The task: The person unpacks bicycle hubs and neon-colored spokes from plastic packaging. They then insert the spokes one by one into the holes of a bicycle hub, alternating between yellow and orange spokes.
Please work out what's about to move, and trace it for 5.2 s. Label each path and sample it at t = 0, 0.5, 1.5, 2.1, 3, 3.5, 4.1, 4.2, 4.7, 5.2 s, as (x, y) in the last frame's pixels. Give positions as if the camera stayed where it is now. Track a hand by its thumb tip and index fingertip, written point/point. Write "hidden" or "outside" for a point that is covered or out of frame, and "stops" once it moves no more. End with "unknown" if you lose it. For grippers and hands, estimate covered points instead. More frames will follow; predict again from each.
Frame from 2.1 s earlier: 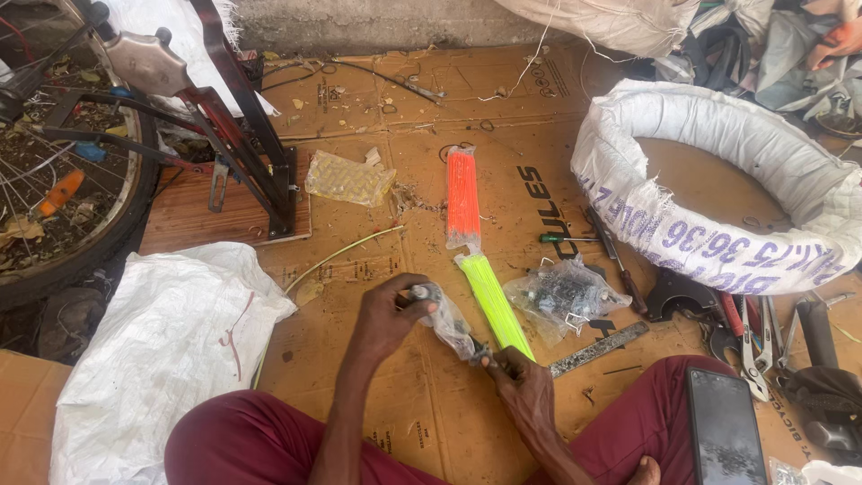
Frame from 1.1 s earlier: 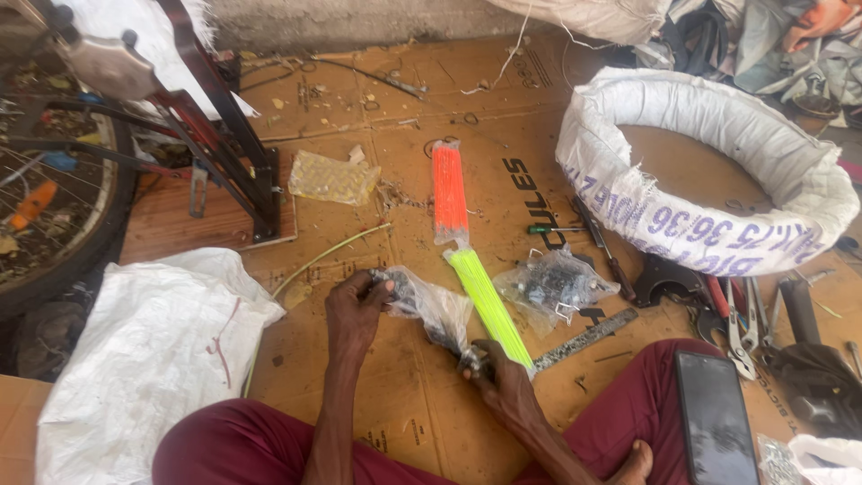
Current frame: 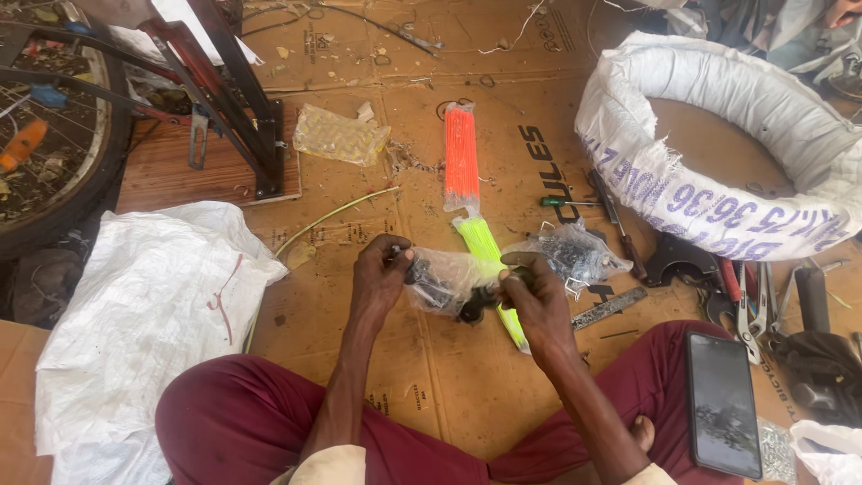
clear plastic hub bag: (451, 279) (441, 277) (433, 286) (411, 266) (346, 225) (460, 286) (470, 287) (470, 289) (424, 298) (438, 304)
slim black bicycle hub: (485, 298) (483, 280) (477, 290) (477, 297) (489, 332) (475, 335) (476, 335) (478, 333) hidden hidden
large black bicycle hub: (423, 279) (422, 279) (425, 299) (396, 283) (343, 261) (430, 293) (445, 296) (442, 295) (409, 306) (423, 305)
left hand: (411, 252)/(410, 246) (427, 269)/(402, 248) (423, 280)/(388, 228) (395, 264)/(345, 240) (311, 244)/(310, 245) (415, 250)/(419, 272) (433, 253)/(429, 283) (427, 251)/(424, 284) (369, 271)/(378, 275) (384, 271)/(395, 273)
right hand: (503, 273)/(503, 263) (465, 326)/(483, 284) (459, 318)/(468, 285) (465, 322)/(466, 297) (507, 339)/(497, 348) (481, 319)/(478, 311) (482, 322)/(487, 310) (489, 316)/(495, 302) (458, 333)/(457, 322) (469, 342)/(468, 313)

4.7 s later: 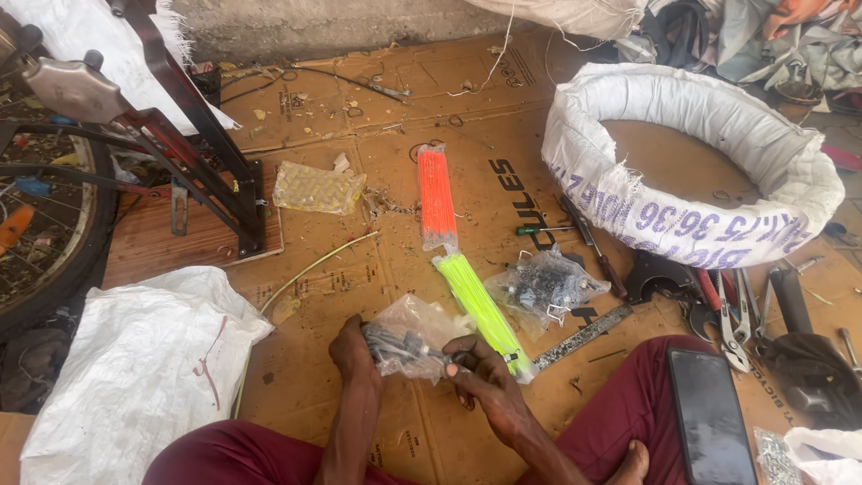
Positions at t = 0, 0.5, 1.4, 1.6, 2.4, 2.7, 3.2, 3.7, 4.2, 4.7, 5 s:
clear plastic hub bag: (415, 337) (429, 341) (455, 347) (463, 350) (386, 319) (345, 281) (322, 269) (368, 264) (332, 276) (336, 252) (383, 265)
clear plastic hub bag: (545, 287) (545, 287) (545, 287) (545, 287) (545, 287) (545, 287) (545, 287) (545, 287) (545, 287) (537, 288) (512, 299)
slim black bicycle hub: hidden hidden hidden hidden (460, 376) (468, 370) (434, 365) (309, 377) stops
large black bicycle hub: (400, 346) (413, 344) (445, 343) (452, 345) (457, 355) (475, 348) (439, 350) (298, 364) stops
left hand: (359, 314)/(368, 318) (374, 313)/(385, 314) (440, 311)/(444, 318) (444, 318)/(452, 325) (323, 284)/(342, 297) (282, 308)/(310, 311) (260, 294)/(290, 300) (319, 277)/(337, 292) (280, 288)/(305, 293) (385, 272)/(363, 256) (434, 293)/(430, 286)
right hand: (449, 370)/(448, 358) (462, 378)/(459, 348) (462, 369)/(487, 320) (471, 373)/(489, 324) (481, 371)/(496, 329) (485, 372)/(490, 337) (427, 385)/(451, 335) (409, 366)/(400, 354) (557, 295)/(610, 279) (548, 293)/(572, 277) (524, 293)/(526, 283)

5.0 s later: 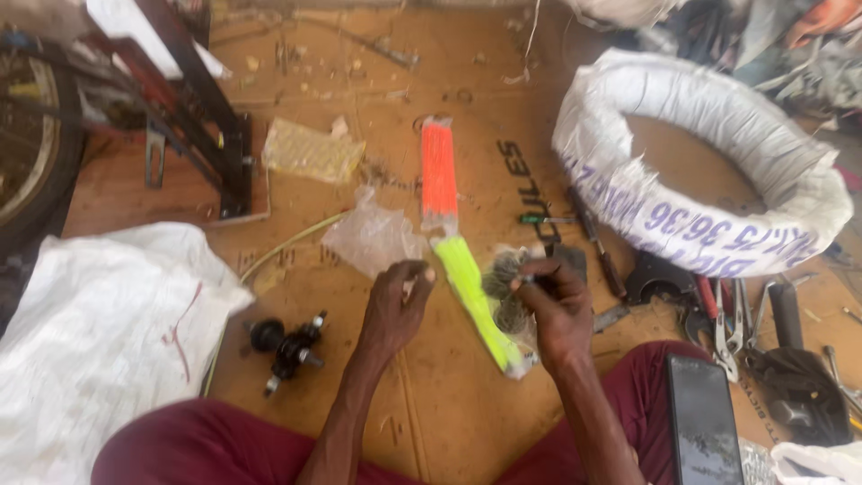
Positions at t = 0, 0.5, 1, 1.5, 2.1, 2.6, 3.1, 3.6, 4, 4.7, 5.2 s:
clear plastic hub bag: (512, 290) (460, 324) (453, 333) (452, 335) (467, 323) (459, 322) (471, 294) (474, 308) (479, 311) (444, 276) (399, 213)
large black bicycle hub: hidden hidden hidden hidden hidden hidden (448, 306) (464, 313) (447, 303) (331, 280) (391, 308)
slim black bicycle hub: hidden hidden hidden hidden hidden hidden hidden hidden (457, 320) (352, 268) (425, 315)
left hand: (428, 275)/(423, 268) (450, 305)/(422, 307) (452, 331)/(425, 312) (450, 321)/(428, 320) (452, 349)/(441, 359) (460, 308)/(444, 304) (474, 362)/(472, 355) (467, 344)/(448, 305) (468, 330)/(447, 301) (365, 264)/(356, 258) (427, 296)/(423, 310)
right hand: (521, 284)/(524, 274) (491, 298)/(492, 289) (453, 309)/(451, 300) (451, 305)/(452, 298) (495, 252)/(498, 256) (487, 273)/(510, 270) (495, 285)/(498, 280) (494, 279)/(491, 281) (497, 282)/(484, 279) (499, 282)/(497, 257) (411, 256)/(415, 233)

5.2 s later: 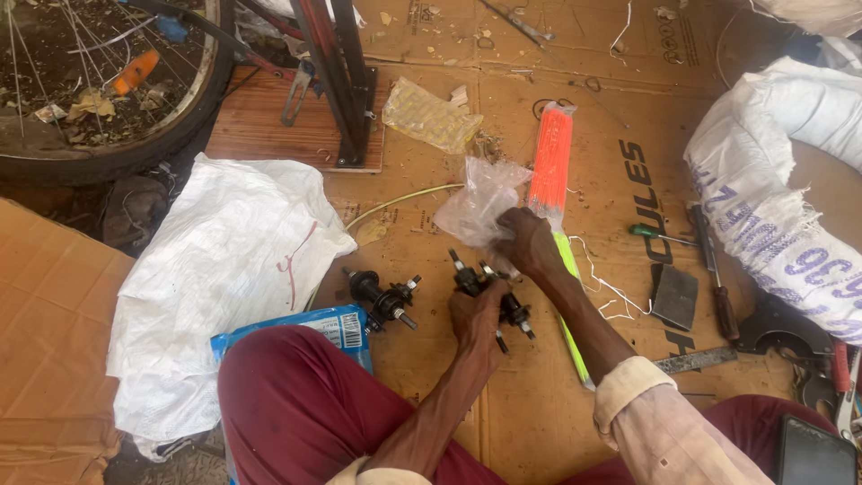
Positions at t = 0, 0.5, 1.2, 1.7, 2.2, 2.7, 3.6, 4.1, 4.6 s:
large black bicycle hub: (474, 288) (408, 205) (445, 235) (470, 255) stops
slim black bicycle hub: (509, 304) (462, 196) (460, 236) (476, 248) (500, 266) stops
bundle of neon yellow spokes: (572, 304) (572, 304) (572, 304) (566, 297) (539, 283) (568, 326) (564, 309) (606, 285) (584, 271)
clear plastic spoke sleeve: (572, 304) (572, 304) (572, 304) (566, 297) (539, 283) (568, 326) (583, 284) (616, 265) (597, 250)
left hand: (508, 285)/(499, 298) (432, 196)/(416, 169) (454, 258)/(422, 232) (466, 252)/(458, 229) (548, 286)/(535, 275) (566, 291)/(581, 295) (575, 295)/(565, 315) (587, 246)/(587, 254) (583, 229)/(566, 230)
right hand: (494, 241)/(503, 219) (411, 339)/(408, 319) (447, 414)/(417, 399) (547, 334)/(575, 314) (543, 326)/(542, 307) (579, 281)/(591, 241) (609, 247)/(607, 250) (648, 225)/(635, 230) (609, 242)/(638, 227)

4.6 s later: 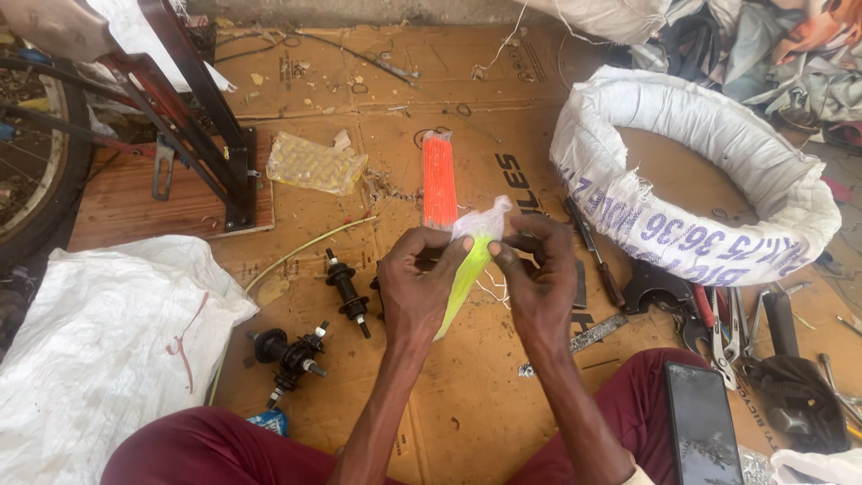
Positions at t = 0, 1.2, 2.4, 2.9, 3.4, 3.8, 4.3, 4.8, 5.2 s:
bundle of neon yellow spokes: (463, 280) (447, 307) (460, 283) (461, 257) (459, 281) (464, 296) (455, 292) (401, 286) (343, 296)
clear plastic spoke sleeve: (470, 259) (452, 274) (465, 259) (468, 235) (464, 266) (462, 291) (440, 335) (428, 343) (420, 324)
left hand: (468, 240)/(456, 244) (464, 250)/(464, 253) (484, 257)/(468, 272) (459, 259)/(443, 237) (448, 282)/(460, 250) (453, 260)/(458, 264) (429, 312)/(430, 294) (435, 279)/(424, 278) (302, 246)/(320, 272)
right hand: (494, 247)/(514, 228) (471, 245)/(469, 234) (481, 240)/(481, 222) (481, 251)/(477, 232) (485, 255)/(473, 238) (503, 247)/(493, 242) (459, 304)/(452, 297) (436, 314)/(438, 313) (454, 331)/(448, 329)

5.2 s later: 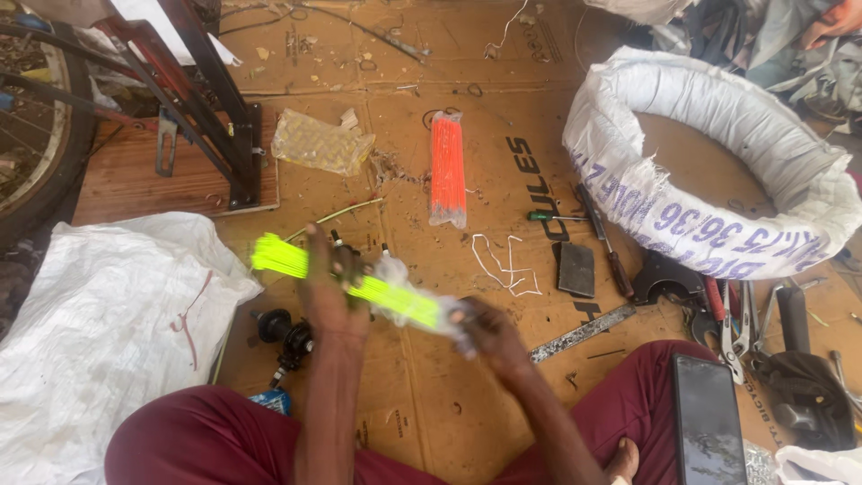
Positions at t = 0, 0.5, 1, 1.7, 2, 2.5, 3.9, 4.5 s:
bundle of neon yellow spokes: (347, 279) (361, 280) (434, 278) (408, 284) (503, 255) (506, 260) (508, 270) (508, 270)
clear plastic spoke sleeve: (424, 309) (464, 243) (427, 149) (335, 180) stops
packet of neon orange spokes: (447, 168) (447, 168) (447, 168) (447, 168) (447, 168) (447, 168) (480, 219) (461, 248)
white string: (506, 265) (506, 265) (482, 244) (288, 241) stops
left hand: (307, 227)/(325, 254) (373, 238)/(372, 247) (471, 277)/(453, 299) (410, 250)/(406, 256) (430, 264)/(423, 264) (416, 265)/(417, 266) (494, 290)/(443, 224) (490, 276)/(471, 241)
right hand: (458, 317)/(452, 315) (495, 283)/(504, 276) (465, 184)/(465, 171) (429, 340)/(433, 345) (490, 285)/(504, 295) (503, 304)/(526, 289) (508, 152)/(507, 151) (483, 243)/(484, 235)

